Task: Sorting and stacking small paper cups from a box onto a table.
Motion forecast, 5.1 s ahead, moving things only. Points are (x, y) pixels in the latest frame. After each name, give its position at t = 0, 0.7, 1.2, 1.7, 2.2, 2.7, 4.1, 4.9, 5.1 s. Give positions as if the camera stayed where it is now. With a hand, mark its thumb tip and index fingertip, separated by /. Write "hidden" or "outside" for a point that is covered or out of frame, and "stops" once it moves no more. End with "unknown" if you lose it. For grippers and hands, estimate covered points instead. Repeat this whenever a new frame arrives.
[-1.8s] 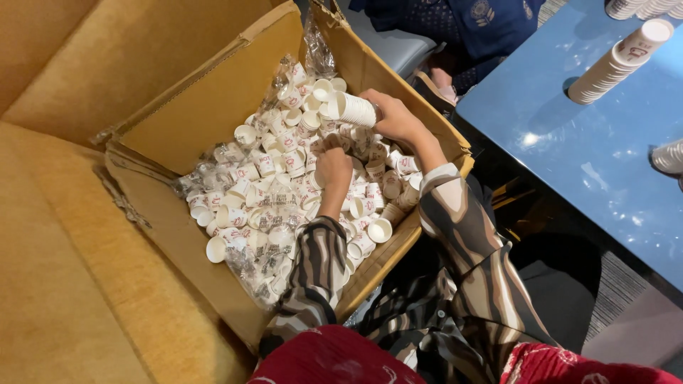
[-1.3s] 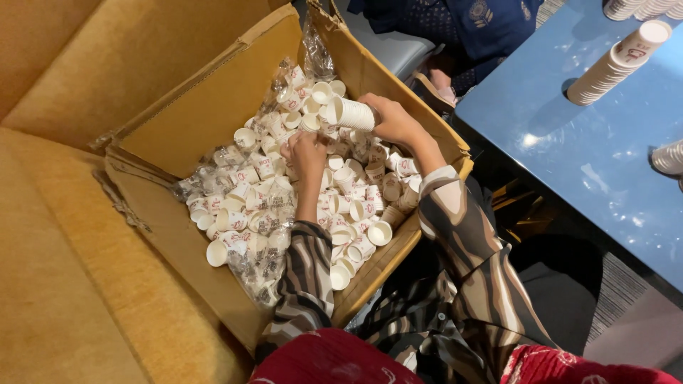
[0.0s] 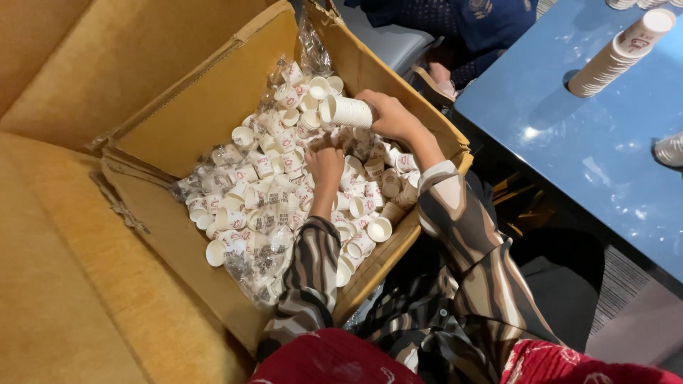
stack of white paper cups: (350, 112) (353, 120) (352, 114) (341, 111) (404, 80) outside (629, 91) (619, 87) (620, 89)
small white paper cup: (322, 145) (316, 98) (331, 106) hidden hidden hidden hidden hidden hidden
left hand: (340, 149)/(333, 158) (306, 110)/(294, 102) (324, 116)/(321, 109) (312, 122)/(314, 116) (368, 119)/(374, 110) (556, 156)/(581, 108) (515, 183)/(521, 169) (348, 132)/(362, 123) (358, 132)/(368, 124)
right hand: (366, 124)/(356, 102) (371, 132)/(357, 110) (368, 131)/(357, 104) (356, 120)/(362, 91) (396, 94)/(460, 41) outside (587, 113)/(672, 88) (573, 120)/(624, 99) (574, 117)/(625, 97)

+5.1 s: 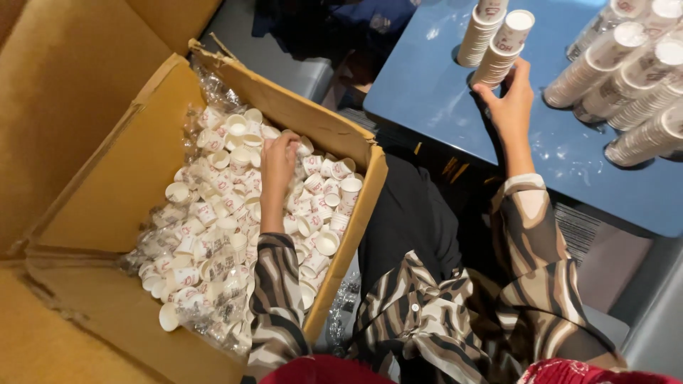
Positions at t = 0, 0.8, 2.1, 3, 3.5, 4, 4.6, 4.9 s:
stack of white paper cups: (502, 51) (500, 54) (536, 38) (513, 56) (497, 60) (531, 61) stops
small white paper cup: hidden (267, 170) (498, 86) (526, 37) stops
clear plastic sleeve: hidden hidden hidden hidden hidden (290, 155) (358, 91) (484, 128)
left hand: (292, 150)/(300, 140) (276, 165)/(271, 163) (470, 131)/(462, 72) (441, 141)/(447, 118) (299, 124)/(303, 116) (277, 153)/(285, 141) (327, 55)/(327, 55) (478, 9)/(484, 25)
right hand: (474, 85)/(508, 57) (479, 84)/(503, 58) (494, 96)/(522, 64) (486, 64)/(517, 40) (469, 86)/(497, 63) (490, 100)/(526, 68) (504, 96)/(505, 77) (537, 44)/outside

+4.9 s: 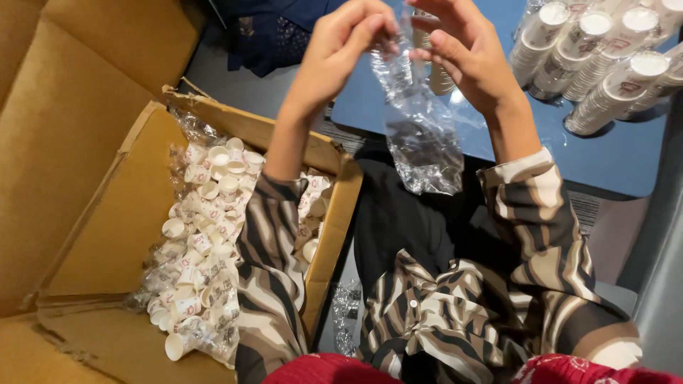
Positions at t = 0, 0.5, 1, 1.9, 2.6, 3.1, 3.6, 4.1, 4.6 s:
stack of white paper cups: (441, 66) (441, 66) (441, 66) (446, 94) (506, 12) (469, 31) (457, 39) (486, 54) (494, 59)
clear plastic sleeve: (416, 119) (474, 72) (454, 44) (432, 107) (474, 44) (448, 58) (445, 60) (474, 84) (482, 85)
left hand: (379, 19)/(391, 31) (444, 20)/(449, 26) (437, 43)/(435, 48) (427, 57)/(431, 60) (422, 46)/(427, 49) (459, 60)/(454, 42) (440, 55)/(443, 53) (458, 70)/(458, 57) (478, 97)/(483, 60)
right hand: (437, 38)/outside (491, 17)/(494, 15) (473, 35)/(470, 37) (461, 50)/(458, 51) outside (454, 25)/(453, 18) (444, 89)/(447, 57) (464, 100)/(475, 80) (474, 106)/(483, 81)

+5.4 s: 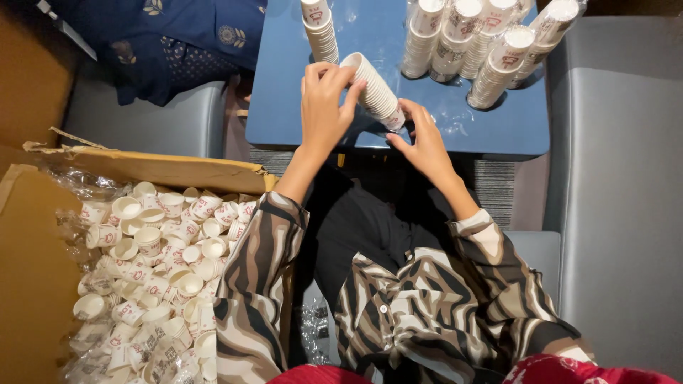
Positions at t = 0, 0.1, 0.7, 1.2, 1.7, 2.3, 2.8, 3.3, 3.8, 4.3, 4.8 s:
stack of white paper cups: (375, 93) (373, 93) (421, 88) (532, 113) (533, 72) (505, 38) (509, 32) (508, 26) (492, 35) hidden hidden
clear plastic sleeve: (375, 93) (373, 93) (421, 88) (532, 113) (533, 72) (505, 38) (509, 32) (508, 26) (492, 35) hidden hidden
plastic-wrapped cup stack: (499, 68) (499, 68) (499, 68) (499, 68) (499, 68) (470, 39) (474, 34) (472, 23) (472, 23) hidden hidden
plastic-wrapped cup stack: (455, 41) (455, 41) (455, 41) (455, 41) (455, 41) (441, 30) (442, 26) (442, 17) (442, 17) hidden hidden
plastic-wrapped cup stack: (422, 36) (422, 36) (422, 36) (422, 36) (422, 36) (412, 23) (413, 18) (412, 15) (412, 15) hidden hidden
left hand: (364, 84)/(355, 72) (356, 81)/(348, 72) (379, 99)/(387, 97) (382, 117)/(384, 105) (386, 119)/(378, 101) (442, 80)/(384, 27) (451, 72)/(387, 32) (426, 71)/(394, 35) (245, 174)/(253, 144) (197, 232)/(183, 225) (165, 243)/(147, 234)
right hand: (389, 137)/(402, 99) (389, 137)/(400, 101) (428, 97)/(455, 69) (482, 121)/(511, 112) (477, 100)/(574, 68) (459, 73)/(528, 24) (461, 66)/(525, 17) (459, 60)/(528, 25) (415, 115)/(464, 64) (105, 247)/(88, 234) (150, 229)/(143, 217)

